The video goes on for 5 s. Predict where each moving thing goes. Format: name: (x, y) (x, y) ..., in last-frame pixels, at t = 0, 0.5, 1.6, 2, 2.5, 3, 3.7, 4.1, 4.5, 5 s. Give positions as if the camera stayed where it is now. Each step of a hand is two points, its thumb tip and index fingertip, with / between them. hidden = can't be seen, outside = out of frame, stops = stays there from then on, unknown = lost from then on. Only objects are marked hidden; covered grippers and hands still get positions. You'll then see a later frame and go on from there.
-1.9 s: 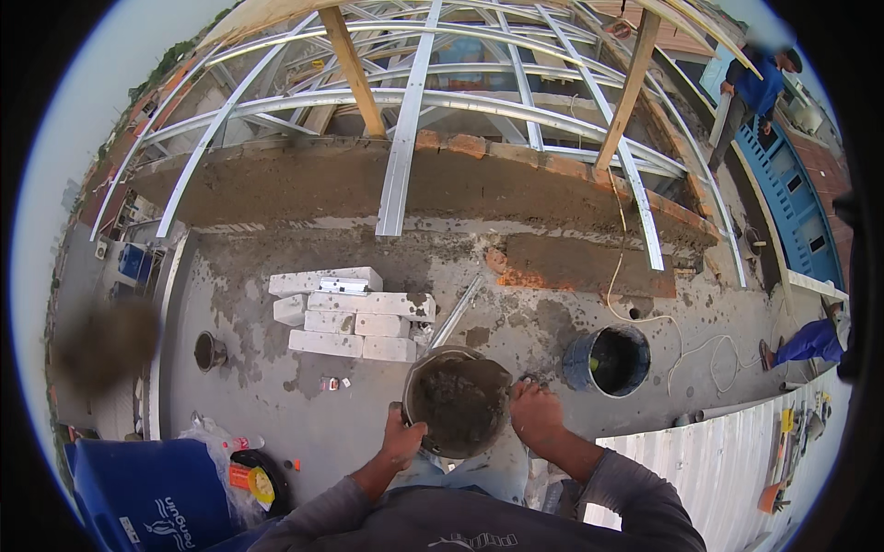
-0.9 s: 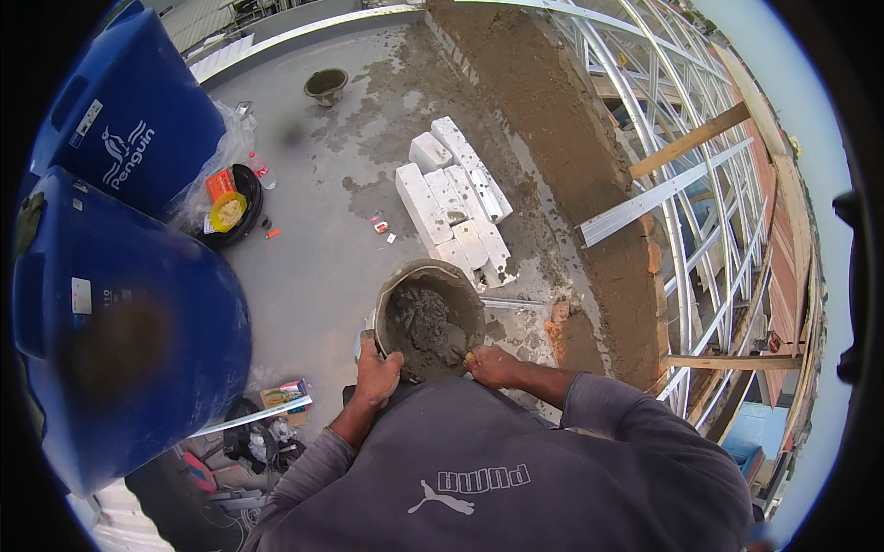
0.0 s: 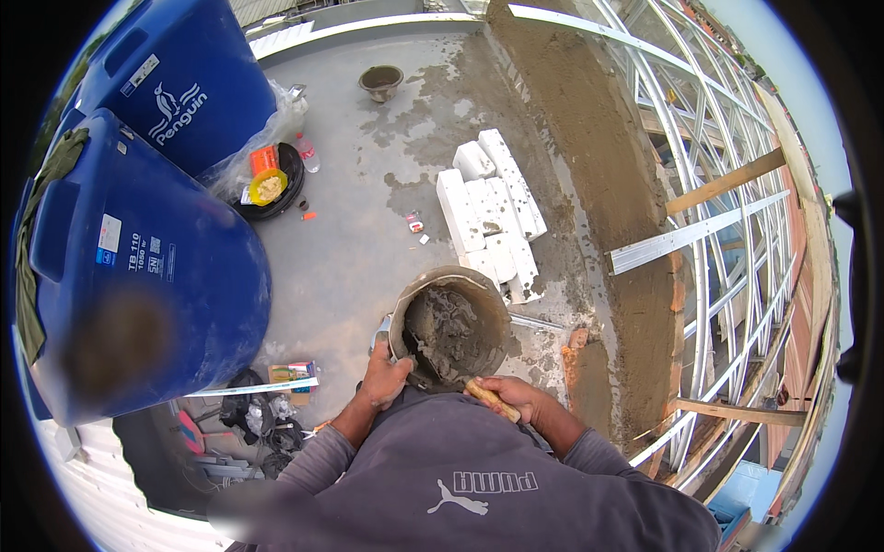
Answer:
white mortar bucket: (449, 328) (415, 298) (324, 140) (359, 82) (389, 39) (410, 10) (411, 4) (417, 5) outside outside
wooden-handled trowel: (464, 382) (461, 274) (329, 157) (375, 59) (410, 37) (433, 9) (414, 1) (422, 0) (423, 3) (441, 20)
left hand: (410, 363)/(403, 329) (383, 330)/(375, 307) (296, 162)/(297, 154) (332, 92)/(334, 86) (367, 44)/(365, 40) (391, 11)/(393, 10) (392, 3)/(398, 4) (399, 3)/(404, 4) outside outside
right hand: (477, 378)/(467, 394) (477, 300)/(479, 293) (328, 161)/(340, 166) (384, 64)/(388, 63) (415, 43)/(417, 43) (436, 14)/(439, 15) (415, 1)/(419, 4) (427, 1)/(429, 4) (417, 4)/(420, 10) (434, 20)/(438, 27)

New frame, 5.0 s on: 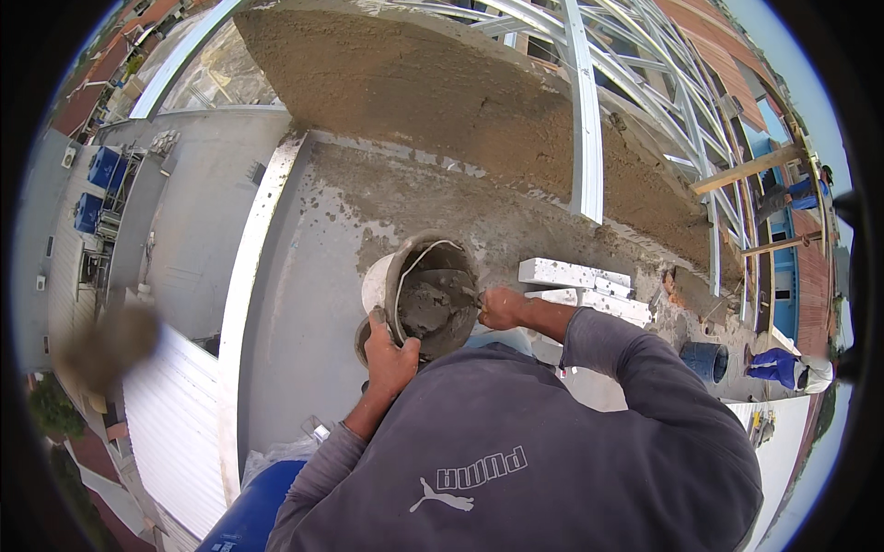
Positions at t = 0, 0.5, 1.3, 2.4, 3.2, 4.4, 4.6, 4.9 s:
white mortar bucket: (424, 295) (424, 307) (431, 316) (453, 308) (460, 274) (492, 271) (478, 255) (491, 257)
wooden-handled trowel: (468, 294) (456, 303) (458, 353) (476, 351) (662, 225) (551, 253) (486, 285) (526, 280)
left hand: (408, 340)/(387, 312) (396, 348)/(382, 321) (412, 353)/(393, 321) (426, 332)/(411, 310) (446, 301)/(424, 292) (470, 300)/(455, 277) (460, 287)/(445, 260) (467, 320)/(457, 274)
right hand: (480, 315)/(491, 314) (464, 330)/(485, 327) (461, 363)/(476, 367) (483, 354)/(501, 367) (668, 239)/(671, 244) (567, 279)/(568, 278) (499, 311)/(502, 308) (533, 301)/(537, 301)

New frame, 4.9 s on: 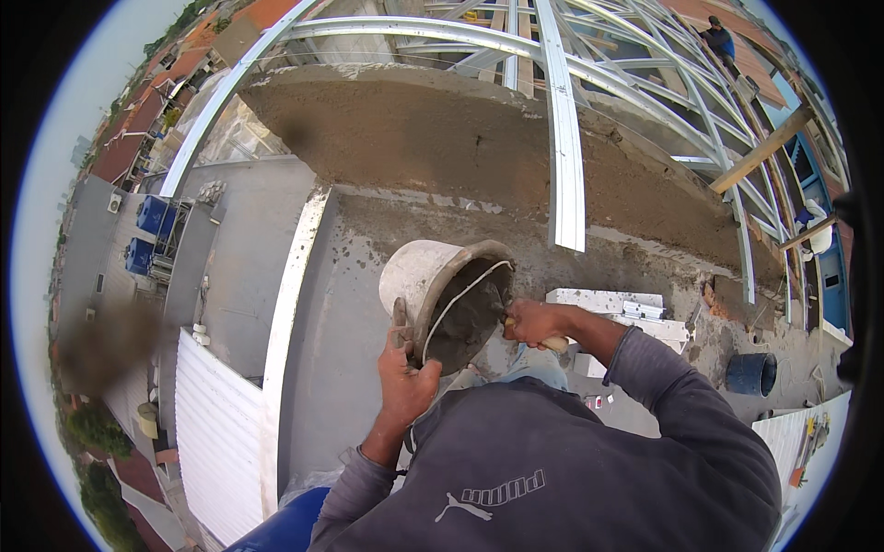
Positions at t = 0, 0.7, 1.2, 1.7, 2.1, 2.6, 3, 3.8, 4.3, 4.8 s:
white mortar bucket: (446, 301) (413, 326) (435, 317) (458, 274) (471, 240) hidden hidden hidden hidden hidden
wooden-handled trowel: (501, 317) (459, 353) (516, 325) (491, 328) (550, 243) (664, 112) (577, 119) (580, 112) (599, 124) (623, 140)
left hand: (426, 359)/(414, 319) (384, 378)/(367, 347) (408, 362)/(386, 314) (442, 341)/(423, 293) (437, 282)/(420, 266) unknown
right hand: (509, 338)/(515, 337) (472, 372)/(481, 363) (516, 347)/(537, 355) (494, 358)/(505, 355) (580, 275)/(579, 273) (676, 132)/(678, 135) (583, 131)/(582, 133) (597, 133)/(593, 132) (609, 124)/(616, 134) (636, 141)/(638, 147)

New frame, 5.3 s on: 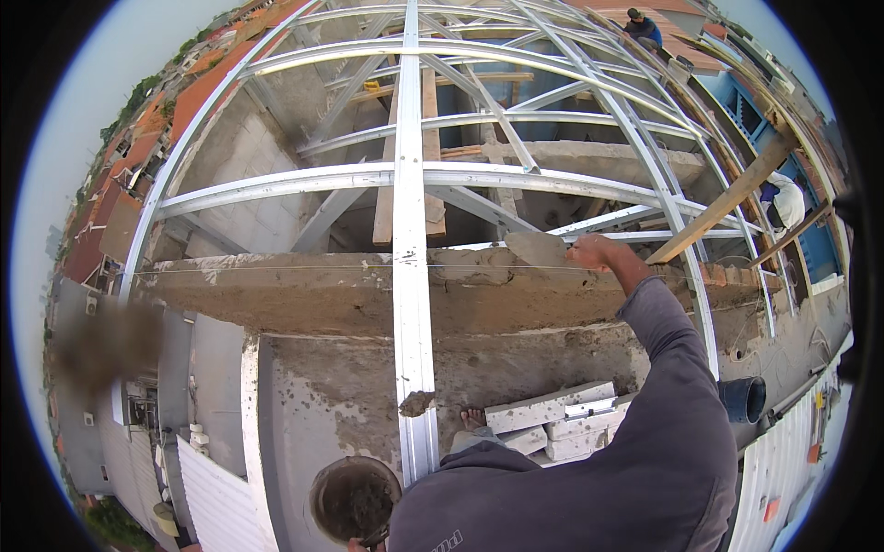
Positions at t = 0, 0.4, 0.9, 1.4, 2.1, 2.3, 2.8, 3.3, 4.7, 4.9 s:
white mortar bucket: hidden hidden hidden hidden (323, 465) (312, 450) (306, 439) (281, 414) (355, 381) (362, 380)
wooden-handled trowel: (555, 251) (495, 249) (480, 316) (409, 317) (495, 426) (439, 457) (400, 345) (513, 353) (535, 388) (527, 378)
right hand: (574, 255)/(584, 259) (514, 267)/(516, 266) (487, 338)/(493, 345) (407, 324)/(407, 330) (486, 453)/(488, 459) (427, 472)/(431, 479) (387, 367)/(391, 381) (497, 368)/(492, 382) (515, 407)/(524, 414) (506, 400)/(502, 411)

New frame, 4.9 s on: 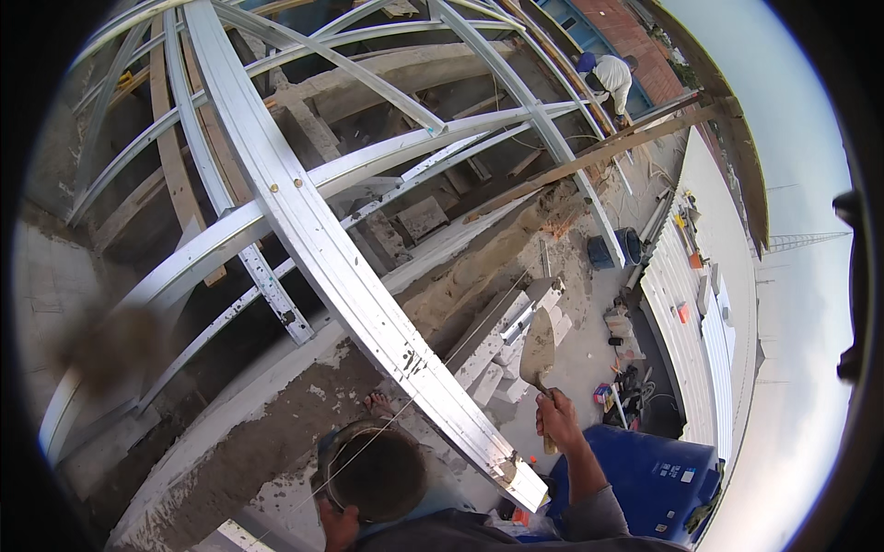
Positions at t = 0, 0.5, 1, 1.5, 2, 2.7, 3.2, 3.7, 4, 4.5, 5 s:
white mortar bucket: (373, 472) (354, 477) (364, 478) (353, 501) outside outside outside outside outside outside outside
wooden-handled trowel: (539, 370) (515, 310) (548, 329) (437, 500) outside outside outside outside outside outside outside
left hand: (352, 509)/(337, 493) (334, 517)/(315, 503) (355, 519)/(336, 506) (351, 541)/(334, 530) outside outside outside outside outside outside outside
right hand: (539, 400)/(539, 408) (514, 322)/(525, 325) (565, 347)/(568, 352) (469, 511)/(469, 509) outside outside outside outside outside outside outside

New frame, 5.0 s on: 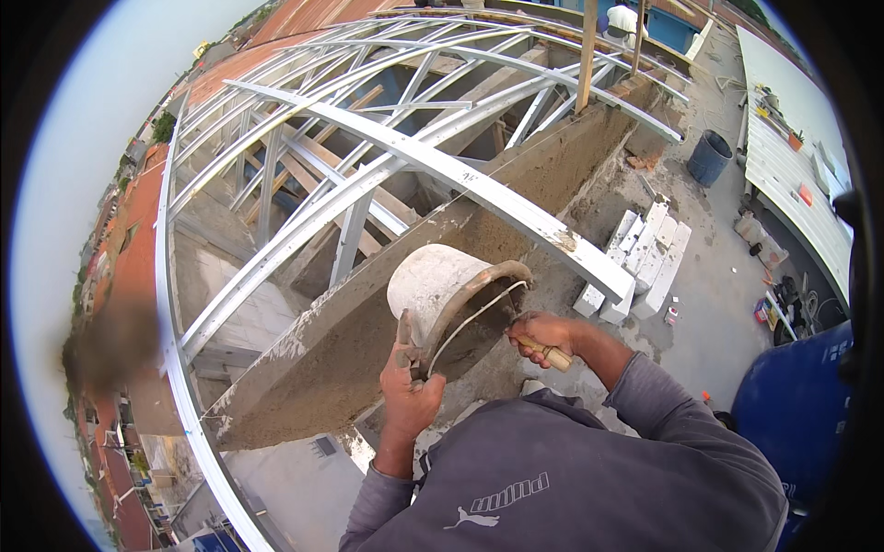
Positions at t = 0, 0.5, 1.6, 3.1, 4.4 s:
white mortar bucket: (457, 309) (454, 313) (473, 299) (440, 338) (497, 291)
wooden-handled trowel: (508, 331) (483, 340) (487, 338) (444, 339) (511, 309)
left hand: (432, 376)/(418, 334) (420, 378)/(407, 340) (443, 330)/(440, 305) (406, 348)/(406, 334) (442, 321)/(448, 290)
right hand: (511, 334)/(521, 348) (488, 355)/(502, 367) (494, 366)/(504, 370) (443, 359)/(443, 366) (508, 345)/(520, 333)

